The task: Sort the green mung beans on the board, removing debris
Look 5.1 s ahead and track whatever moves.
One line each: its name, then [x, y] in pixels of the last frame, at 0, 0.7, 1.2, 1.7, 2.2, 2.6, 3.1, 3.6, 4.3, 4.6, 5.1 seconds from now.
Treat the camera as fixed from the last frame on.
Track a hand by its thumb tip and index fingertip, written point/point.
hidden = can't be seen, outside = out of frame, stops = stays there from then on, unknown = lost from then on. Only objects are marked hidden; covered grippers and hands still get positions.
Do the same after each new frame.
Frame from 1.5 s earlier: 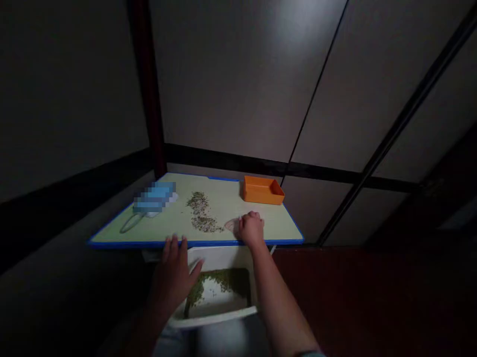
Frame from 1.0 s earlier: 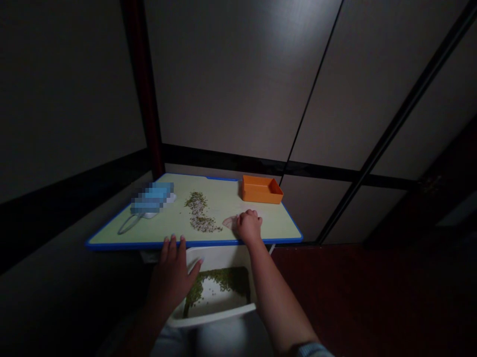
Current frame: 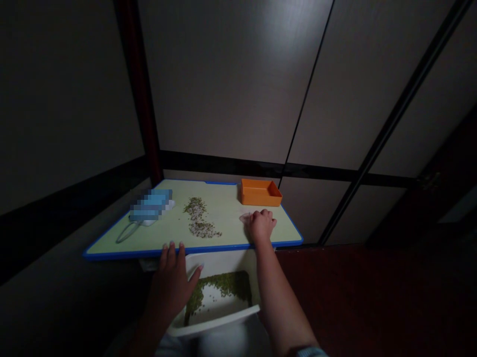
small clear plastic scraper: [246, 218] [231, 221] [247, 213] [231, 222] [219, 229] [231, 225] [226, 223] [231, 223] [238, 225] [240, 225] [241, 228]
right hand: [252, 215]/[253, 217] [232, 223]/[234, 223] [254, 212]/[253, 214] [239, 220]/[239, 222] [223, 226]/[225, 227] [235, 221]/[236, 222] [231, 220]/[232, 222] [239, 219]/[238, 221] [247, 220]/[246, 221] stops

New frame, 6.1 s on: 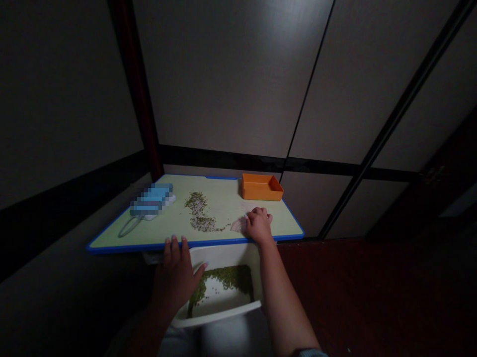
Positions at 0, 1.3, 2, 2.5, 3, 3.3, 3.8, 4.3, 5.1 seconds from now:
small clear plastic scraper: [240, 225] [231, 230] [232, 225] [234, 224] [241, 217] [231, 220] [228, 227] [237, 223] [246, 211]
right hand: [247, 218]/[246, 221] [237, 220]/[237, 224] [239, 218]/[240, 222] [241, 217]/[241, 221] [251, 212]/[250, 217] [234, 220]/[237, 223] [229, 230]/[235, 233] [236, 222]/[241, 228] [255, 213]/[253, 215]

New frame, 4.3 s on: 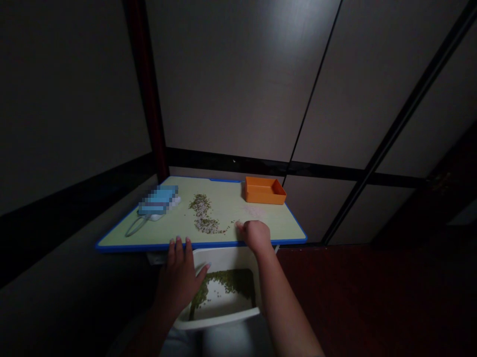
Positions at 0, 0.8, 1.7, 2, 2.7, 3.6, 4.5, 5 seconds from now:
small clear plastic scraper: [240, 226] [249, 214] [231, 225] [231, 227] [224, 228] [241, 217] [246, 222] [243, 223]
right hand: [239, 225]/[243, 231] [258, 216]/[256, 218] [235, 224]/[233, 226] [239, 226]/[235, 227] [232, 225]/[228, 225] [247, 216]/[246, 217] [255, 220]/[250, 217] [253, 221]/[247, 219]

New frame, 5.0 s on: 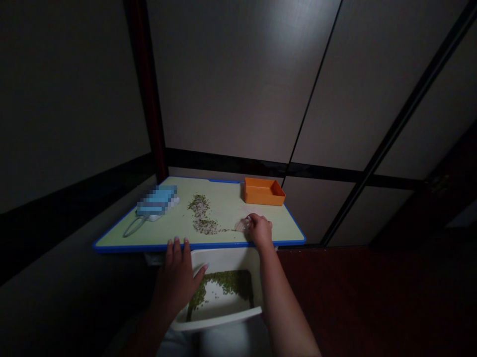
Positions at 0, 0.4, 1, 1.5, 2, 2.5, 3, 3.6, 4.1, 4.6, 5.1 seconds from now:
small clear plastic scraper: [242, 224] [242, 224] [240, 225] [240, 224] [245, 225] [242, 226] [241, 229] [235, 231] [229, 233] [226, 232] [230, 227]
right hand: [252, 221]/[246, 219] [251, 222]/[246, 221] [249, 222]/[245, 220] [248, 222]/[244, 220] [254, 221]/[249, 221] [251, 220]/[247, 221] [251, 223]/[246, 223] [243, 223]/[238, 225] [236, 225]/[232, 226] [235, 226]/[230, 227] [238, 224]/[234, 223]

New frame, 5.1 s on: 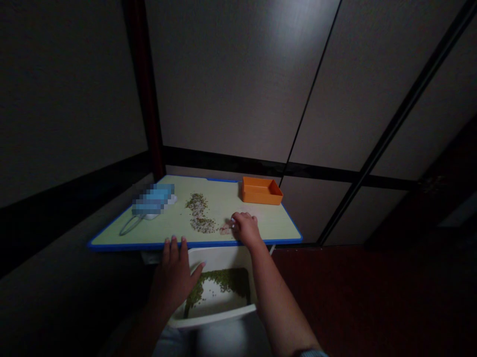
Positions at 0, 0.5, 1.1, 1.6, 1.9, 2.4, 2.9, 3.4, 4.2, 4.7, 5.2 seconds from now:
small clear plastic scraper: [227, 226] [227, 224] [234, 219] [235, 223] [234, 224] [233, 230] [233, 232] [235, 225] [231, 226] [240, 222] [241, 213]
right hand: [236, 223]/[232, 222] [235, 223]/[232, 220] [243, 216]/[240, 216] [243, 219]/[240, 219] [243, 220]/[239, 220] [240, 223]/[236, 224] [240, 226]/[236, 228] [244, 218]/[240, 218] [239, 221]/[238, 223] [248, 219]/[248, 221] [247, 210]/[247, 214]

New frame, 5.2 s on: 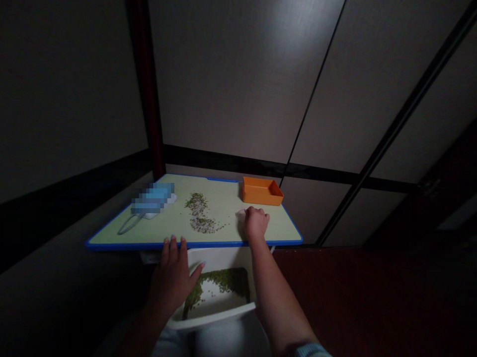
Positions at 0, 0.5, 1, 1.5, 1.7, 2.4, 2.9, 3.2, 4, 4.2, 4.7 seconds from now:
small clear plastic scraper: [241, 213] [229, 212] [238, 220] [234, 215] [223, 217] [224, 226] [242, 217] [233, 213] [237, 216] [236, 217] [233, 221]
right hand: [247, 211]/[247, 214] [234, 210]/[234, 213] [245, 216]/[246, 219] [239, 212]/[239, 216] [225, 214]/[228, 218] [232, 223]/[230, 224] [251, 214]/[248, 214] [237, 212]/[238, 214] [244, 213]/[243, 215] [243, 215]/[242, 218] [238, 221]/[238, 222]

